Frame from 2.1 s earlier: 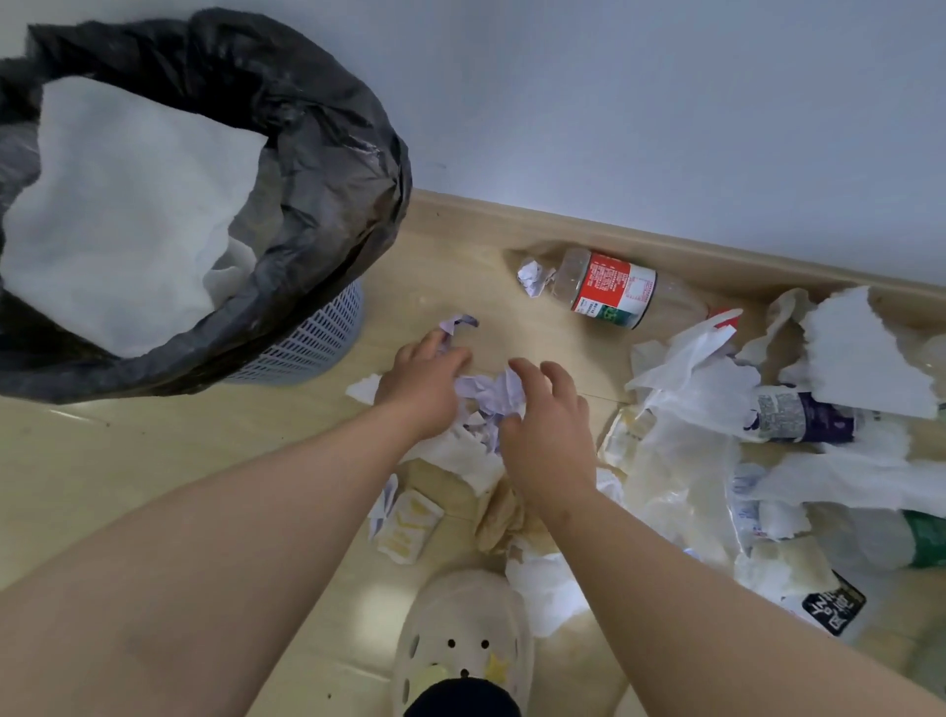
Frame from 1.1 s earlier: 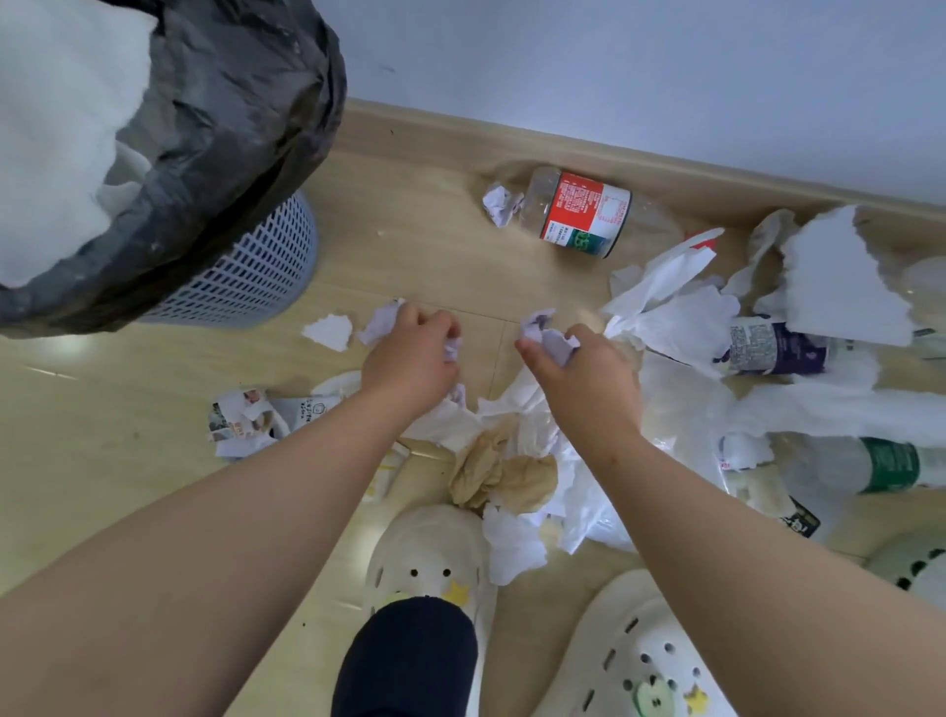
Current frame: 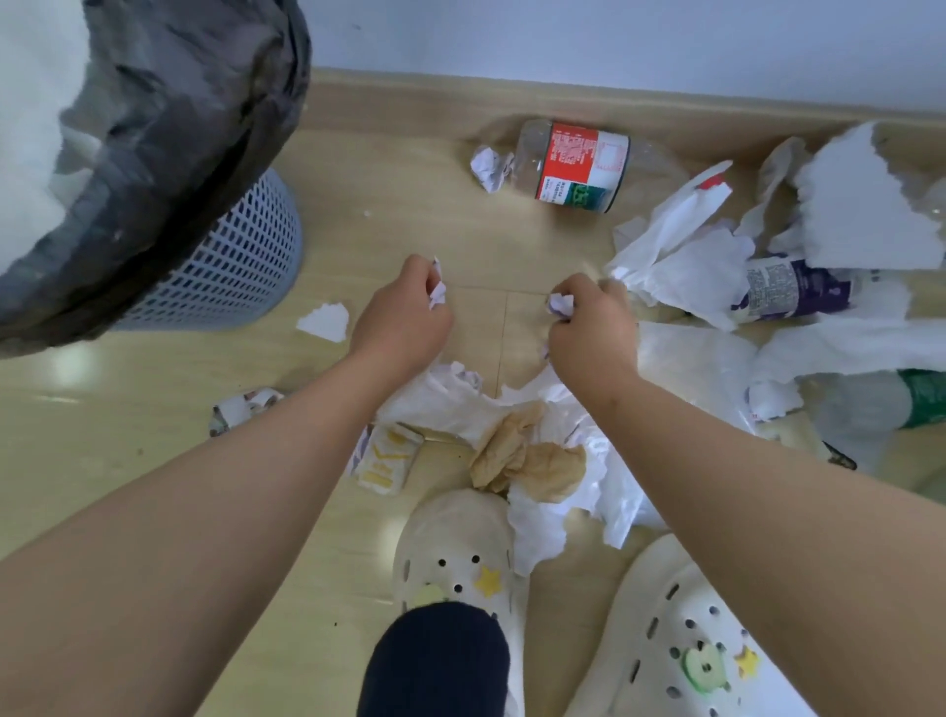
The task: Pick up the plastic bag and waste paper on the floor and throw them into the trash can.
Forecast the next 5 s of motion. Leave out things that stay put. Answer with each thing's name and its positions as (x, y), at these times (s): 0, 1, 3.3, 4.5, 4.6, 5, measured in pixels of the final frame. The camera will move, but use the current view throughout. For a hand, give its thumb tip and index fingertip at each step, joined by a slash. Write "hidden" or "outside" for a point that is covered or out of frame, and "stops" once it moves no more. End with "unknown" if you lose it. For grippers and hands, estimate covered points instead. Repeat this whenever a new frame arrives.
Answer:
crumpled lavender paper scraps: (436, 290) (492, 263) outside outside stops
crumpled lavender paper: (562, 305) (557, 284) (113, 215) (25, 155) stops
left hand: (434, 297)/(434, 294) (505, 263)/(487, 265) outside unknown
right hand: (579, 326)/(549, 300) (575, 315)/(548, 284) outside (439, 462)/(430, 474) (415, 456)/(400, 458) (416, 480)/(400, 475)

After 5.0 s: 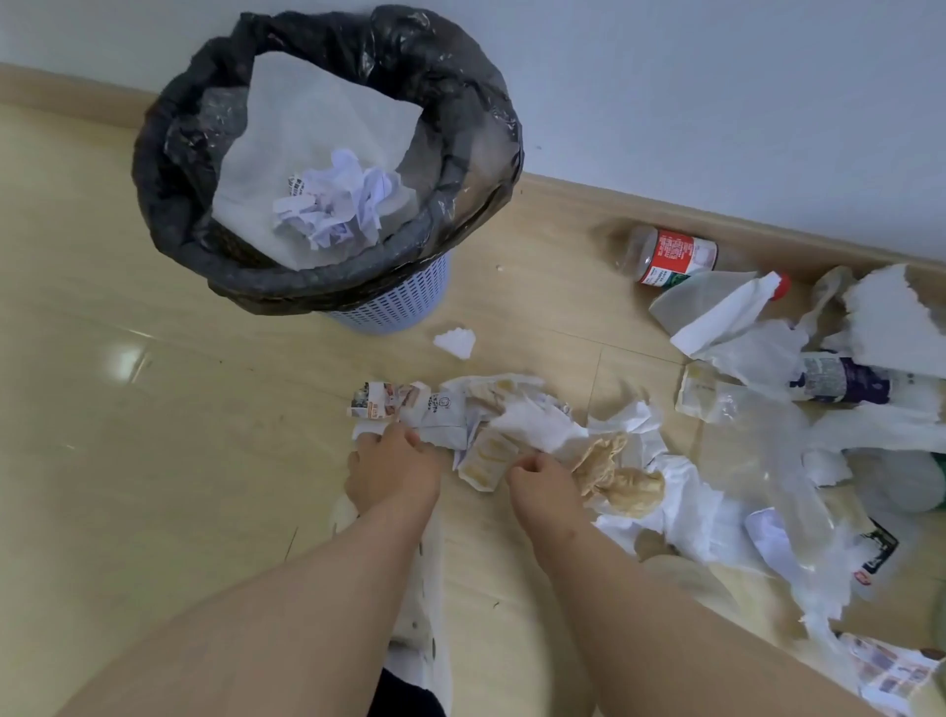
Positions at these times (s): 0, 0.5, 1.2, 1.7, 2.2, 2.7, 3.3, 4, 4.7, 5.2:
yellow and white wrapper: (488, 458) (488, 458) (488, 458) (488, 458) (498, 392) (512, 411) (547, 382) (532, 408) (541, 388) (554, 379)
yellowish clear wrapper: (702, 392) (702, 392) (702, 392) (702, 392) (702, 392) (702, 392) (702, 382) (624, 474) (728, 479) (681, 431)
crumpled brown paper: (616, 478) (616, 478) (596, 459) (640, 452) (628, 446) (631, 444) (543, 542) stops
crumpled colour-printed scrap: (384, 401) (407, 391) (476, 334) stops
white printed sachet: (440, 414) (440, 414) (445, 412) (370, 369) stops
clear plastic bag: (761, 458) (761, 458) (761, 458) (761, 458) (761, 458) (761, 458) (761, 458) (761, 458) (830, 547) (833, 528)
crumpled white tissue with printed scrap: (532, 418) (540, 404) (584, 399) stops
left hand: (409, 441)/(407, 433) (416, 420)/(410, 391) (503, 454)/(524, 440) (459, 454)/(477, 424) (506, 401)/(490, 404) (508, 416)/(497, 431) (550, 391)/(540, 400) (548, 409)/(532, 409) (562, 382)/(548, 405) (571, 378)/(554, 397)
right hand: (520, 476)/(507, 471) (518, 463)/(524, 420) (606, 463)/(606, 426) (606, 492)/(612, 445) (596, 472)/(600, 438) (598, 467)/(601, 433) (686, 430)/(690, 391) (637, 477)/(629, 455) (725, 474)/(738, 480) (686, 429)/(693, 434)

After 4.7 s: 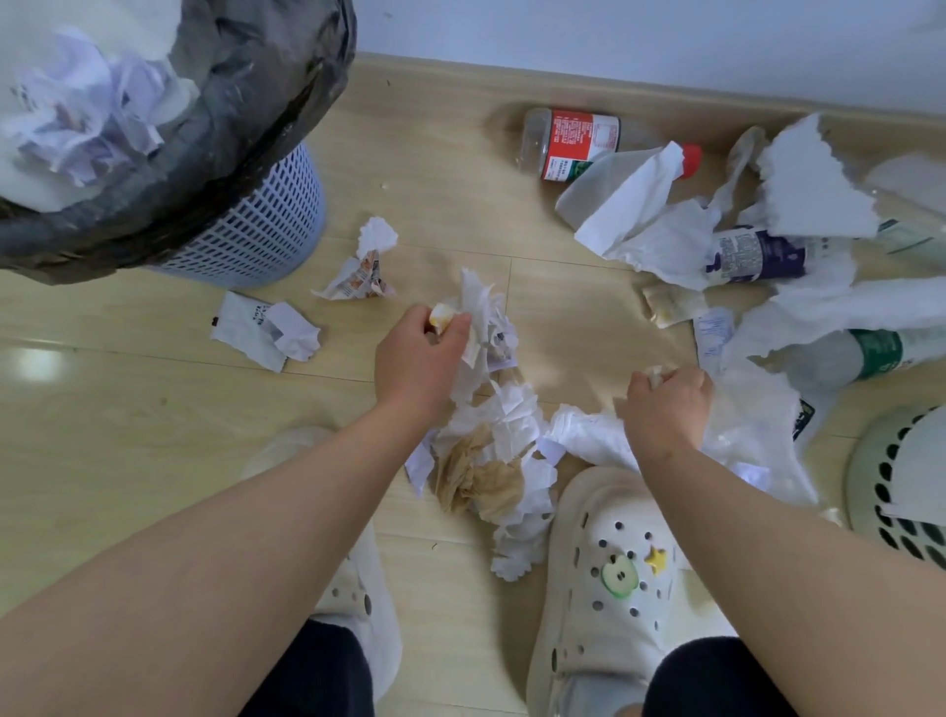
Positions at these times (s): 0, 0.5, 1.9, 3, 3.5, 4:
yellow and white wrapper: (445, 318) (458, 305) (390, 236) (124, 81) (72, 39) (72, 39)
yellowish clear wrapper: (655, 378) (605, 338) (539, 271) (184, 45) (177, 49) (177, 49)
left hand: (461, 307)/(449, 336) (470, 301)/(456, 326) (372, 229)/(383, 245) outside (370, 19)/outside (374, 90)/(395, 76)
right hand: (649, 375)/(664, 378) (606, 335)/(614, 339) (534, 230)/(559, 247) outside (507, 100)/(492, 88) (598, 173)/(606, 189)

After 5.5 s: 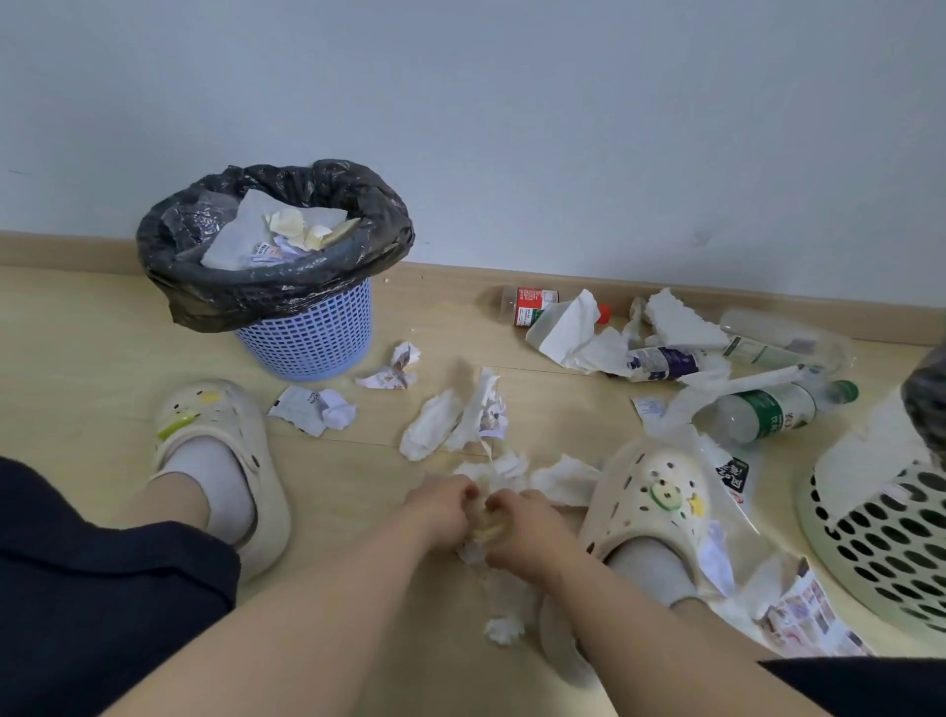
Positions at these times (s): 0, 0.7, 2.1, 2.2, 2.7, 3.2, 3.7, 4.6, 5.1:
crumpled brown paper: (485, 522) (488, 487) (439, 481) (446, 493) (468, 513) hidden hidden hidden hidden
torn white tissue: (510, 591) (499, 548) (489, 484) (499, 478) (512, 477) (508, 484) (508, 484) (524, 483) (520, 483)
folded white tissue: hidden hidden hidden hidden hidden hidden (506, 631) (524, 553) (519, 554)
torn colour-printed paper: hidden hidden (483, 564) (483, 564) (483, 564) (483, 564) (479, 548) (503, 559) (503, 559)
small white tissue wad: (504, 630) (504, 630) (504, 630) (504, 630) (504, 630) (504, 630) (504, 630) (504, 630) outside
left hand: (465, 516)/(479, 491) (451, 478)/(458, 472) (418, 465)/(411, 478) (441, 477)/(416, 482) (433, 475)/(457, 469) (462, 524)/(472, 516) (446, 517)/(451, 517) (489, 505)/(496, 505) (508, 704)/(536, 645)
right hand: (491, 548)/(485, 501) (528, 476)/(527, 499) (533, 491)/(519, 489) (536, 479)/(527, 478) (542, 486)/(537, 472) (502, 545)/(509, 521) (496, 564)/(504, 550) (554, 499)/(561, 510) (620, 592)/(609, 606)

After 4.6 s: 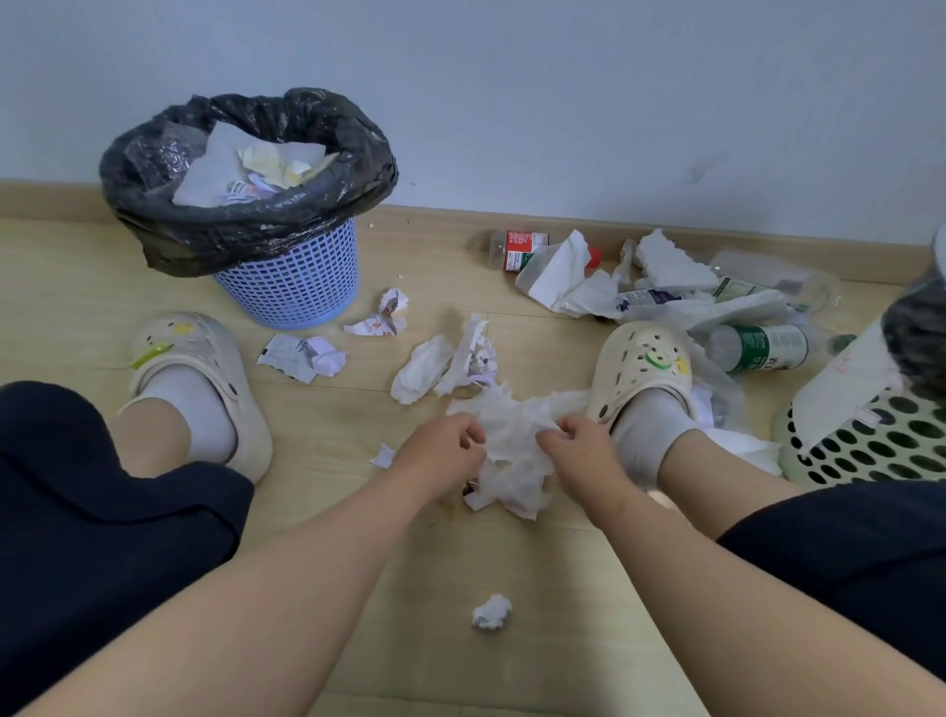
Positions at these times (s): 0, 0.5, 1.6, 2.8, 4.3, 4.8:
crumpled brown paper: hidden hidden (425, 537) (427, 471) (372, 385) (319, 244)
torn white tissue: (514, 421) (510, 421) (510, 421) (475, 410) (491, 332) (396, 177)
crumpled white tissue with printed scrap: (470, 356) (470, 356) (470, 356) (470, 356) (458, 352) (415, 361)
folded white tissue: (514, 485) (510, 487) (497, 475) hidden (434, 437) (434, 437)
small white tissue wad: (491, 612) (509, 630) (481, 521) stops
left hand: (480, 442)/(487, 442) (500, 617)/(526, 567) (436, 452)/(456, 442) (422, 407)/(419, 415) (386, 317)/(390, 313) (315, 142)/(318, 180)
right hand: (543, 436)/(550, 444) (605, 518)/(594, 530) (543, 483)/(526, 481) (514, 427)/(508, 393) (503, 338)/(515, 318) (442, 184)/(443, 181)

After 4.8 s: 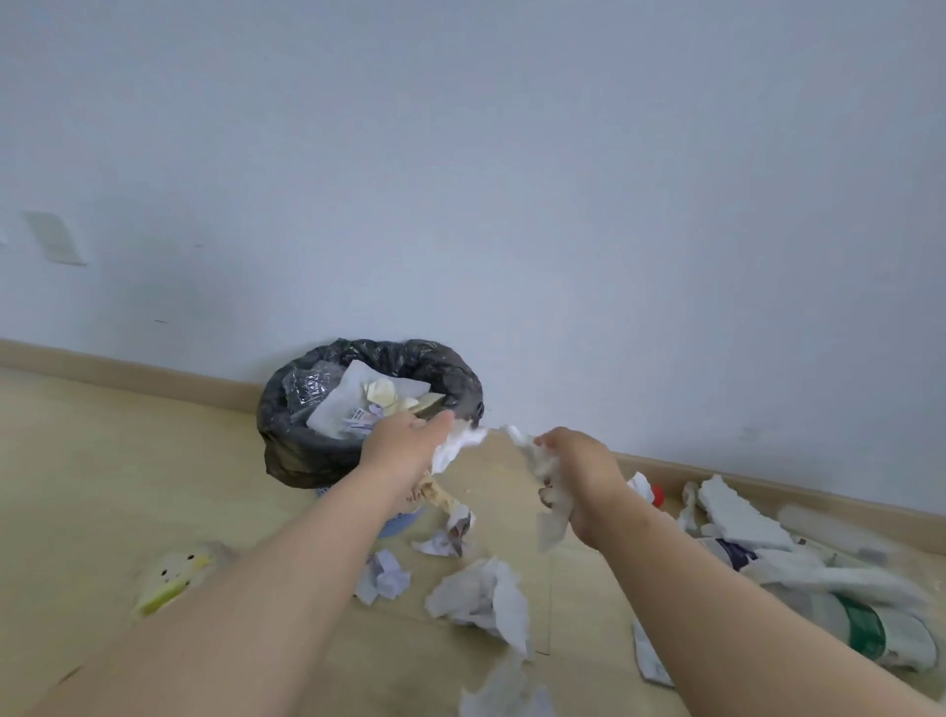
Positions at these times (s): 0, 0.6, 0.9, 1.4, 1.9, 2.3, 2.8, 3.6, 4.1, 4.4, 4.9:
crumpled brown paper: (436, 494) (356, 404) (350, 407) (340, 412) (330, 417) stops
torn white tissue: (510, 448) (411, 348) (414, 404) (405, 414) stops
crumpled white tissue with printed scrap: (482, 597) (482, 597) (482, 597) (482, 597) (493, 589) (498, 577) stops
folded white tissue: (503, 690) (503, 690) (503, 690) (503, 690) (503, 690) (503, 690) (491, 659) (469, 614) (489, 689) (488, 687) (500, 673)
torn colour-printed paper: outside outside outside outside outside outside outside outside outside outside (597, 697)
left hand: (445, 408)/(437, 431) (319, 345)/(315, 343) (369, 428)/(359, 419) (382, 373)/(371, 348) (456, 638)/(463, 612) (492, 668)/(485, 613) (457, 651)/(456, 658) (447, 601)/(448, 580) outside/(456, 695) outside/(471, 658) (492, 661)/(488, 614)
right hand: (545, 454)/(549, 457) (412, 340)/(420, 336) (397, 417)/(413, 416) (443, 415)/(455, 376) (509, 644)/(501, 603) (506, 652)/(517, 615) (549, 608)/(545, 611) (579, 614)/(592, 592) outside outside (595, 645)/(590, 627)

